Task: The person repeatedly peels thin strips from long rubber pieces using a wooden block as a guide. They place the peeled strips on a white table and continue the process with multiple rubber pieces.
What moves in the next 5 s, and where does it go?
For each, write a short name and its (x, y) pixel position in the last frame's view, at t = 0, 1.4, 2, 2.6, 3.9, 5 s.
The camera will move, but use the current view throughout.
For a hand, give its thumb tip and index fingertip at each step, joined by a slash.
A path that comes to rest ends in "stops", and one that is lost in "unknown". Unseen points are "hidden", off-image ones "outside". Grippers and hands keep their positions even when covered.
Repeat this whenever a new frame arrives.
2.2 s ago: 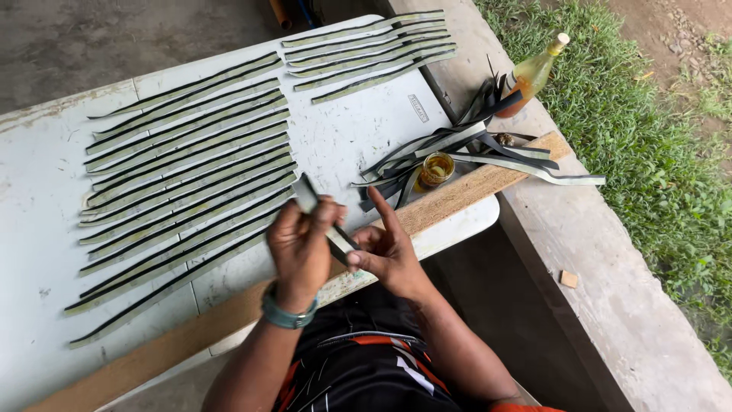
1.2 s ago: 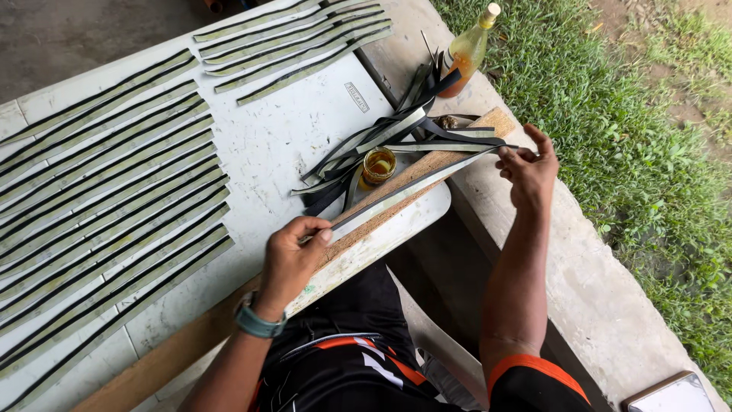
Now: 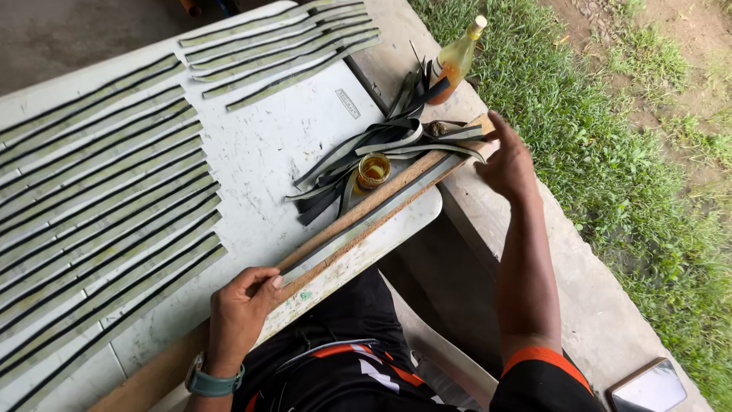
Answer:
grey-green rubber strip with black edge: (372, 214) (358, 234) (344, 237) (372, 224) (358, 235) (367, 222)
left hand: (280, 279)/(279, 272) (277, 289)/(275, 286) (274, 283)/(272, 282) (278, 294)/(274, 288) (274, 295)/(275, 288) (279, 293)/(270, 278)
right hand: (482, 162)/(494, 116) (438, 171)/(412, 139) (404, 183)/(372, 167) (473, 214)/(460, 158) (409, 200)/(384, 169) (420, 272)/(397, 205)

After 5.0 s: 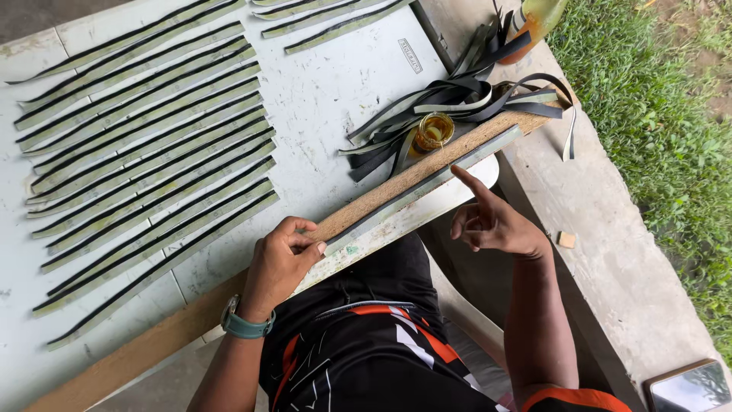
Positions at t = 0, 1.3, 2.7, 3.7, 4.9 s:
grey-green rubber strip with black edge: (421, 187) (416, 194) (405, 196) (407, 196) (402, 203)
right hand: (468, 245)/(453, 174) (443, 243)/(433, 175) (455, 162)/(433, 138) (408, 270)/(385, 202) (457, 145)/(454, 136)

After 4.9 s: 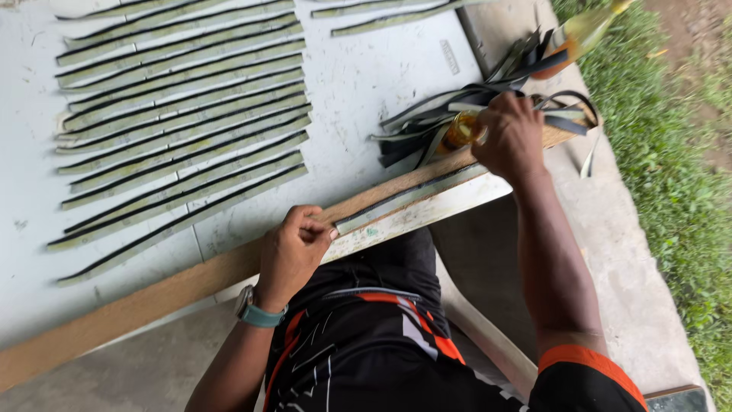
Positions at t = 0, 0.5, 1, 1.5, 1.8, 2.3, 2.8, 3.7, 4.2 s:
left hand: (334, 231)/(321, 211) (311, 219)/(303, 206) (318, 220)/(309, 206) (340, 236)/(331, 223) (335, 234)/(331, 230) (334, 231)/(331, 210) (327, 233)/(316, 210) (312, 234)/(304, 211) (314, 233)/(301, 207)
right hand: (481, 144)/(480, 135) (377, 280)/(362, 207) (368, 293)/(342, 237) (422, 232)/(402, 189) (415, 226)/(405, 196) (474, 150)/(471, 136) (445, 220)/(448, 159) (525, 175)/(537, 149) (529, 188)/(525, 156)

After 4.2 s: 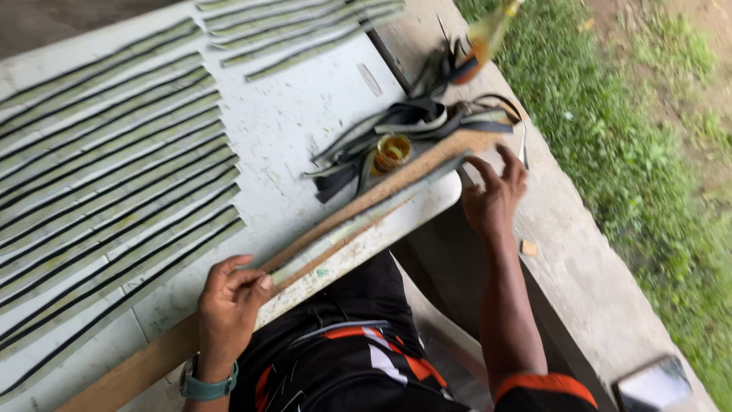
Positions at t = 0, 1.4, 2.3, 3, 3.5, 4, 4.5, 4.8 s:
grey-green rubber strip with black edge: (366, 217) (324, 79) (341, 64) (334, 63) (329, 59) (332, 60) (322, 54) (322, 54)
left hand: (267, 280)/(250, 256) (214, 126)/(187, 105) (244, 92)/(235, 75) (240, 95)/(237, 86) (233, 93)/(234, 88) (243, 89)/(237, 83) (247, 109)/(243, 111) (253, 131)/(242, 125)
right hand: (479, 190)/(468, 160) (434, 23)/(433, 20) (429, 38)/(436, 20) (430, 18)/outside (464, 36)/outside (468, 34)/(457, 2) (477, 73)/(465, 32) (448, 106)/(428, 67)

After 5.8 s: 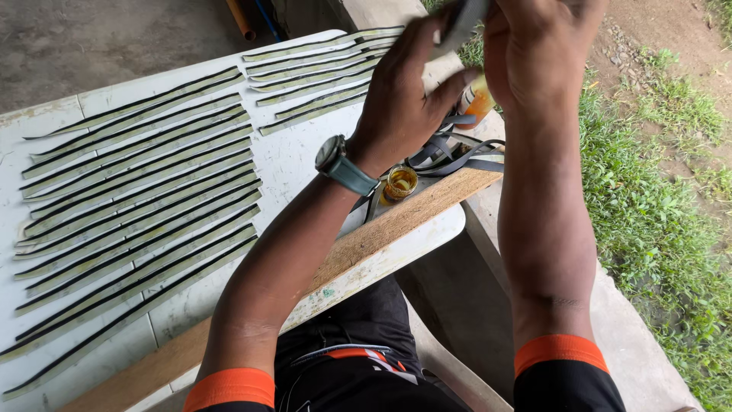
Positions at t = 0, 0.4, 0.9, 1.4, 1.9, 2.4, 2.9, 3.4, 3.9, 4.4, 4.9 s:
grey-green rubber strip with black edge: (460, 25) (404, 227) (397, 237) (379, 248) (371, 242) (393, 233) (395, 237) (394, 235) (385, 234) (379, 243) (377, 236)
left hand: (470, 74)/(451, 37) (365, 267)/(360, 277) (315, 287)/(314, 275) (304, 296)/(303, 288) (301, 291)/(300, 285) (304, 296)/(302, 288) (300, 302)/(299, 295) (296, 302)/(294, 294) (296, 295)/(295, 288) (298, 295)/(294, 284) (294, 289)/(287, 279)
right hand: outside (467, 185)/(506, 123) (474, 185)/(503, 147) (435, 201)/(399, 189) (428, 204)/(398, 187) (488, 232)/(484, 181) (481, 226)/(481, 175) (464, 242)/(458, 190) (430, 255)/(412, 217) (424, 209)/(402, 195) (450, 244)/(422, 202)

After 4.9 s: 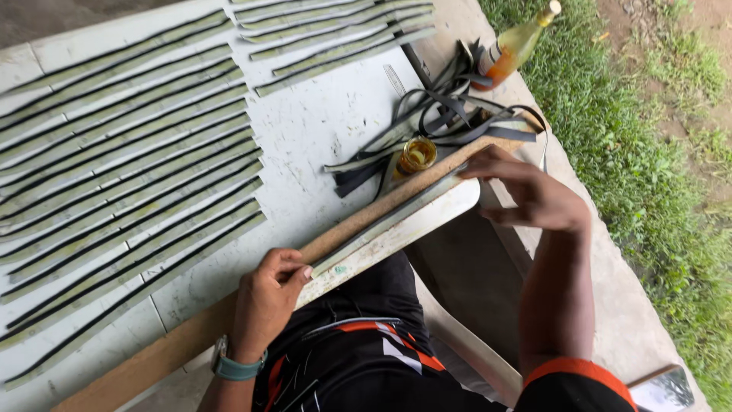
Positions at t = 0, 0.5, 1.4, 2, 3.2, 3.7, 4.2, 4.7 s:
grey-green rubber strip with black edge: (398, 214) (410, 215) (407, 217) (412, 211) (404, 213) stops
left hand: (308, 270)/(299, 259) (308, 274)/(298, 261) (306, 270)/(296, 257) (298, 263)/(292, 245) (311, 274)/(288, 250) (309, 276)/(284, 247) (295, 266)/(281, 248) (316, 275)/(306, 262)
right hand: (481, 226)/(456, 181) (453, 262)/(435, 195) (392, 295)/(366, 232) (344, 302)/(324, 263) (425, 279)/(399, 216) (399, 283)/(369, 225) (357, 302)/(326, 252) (429, 245)/(416, 201)

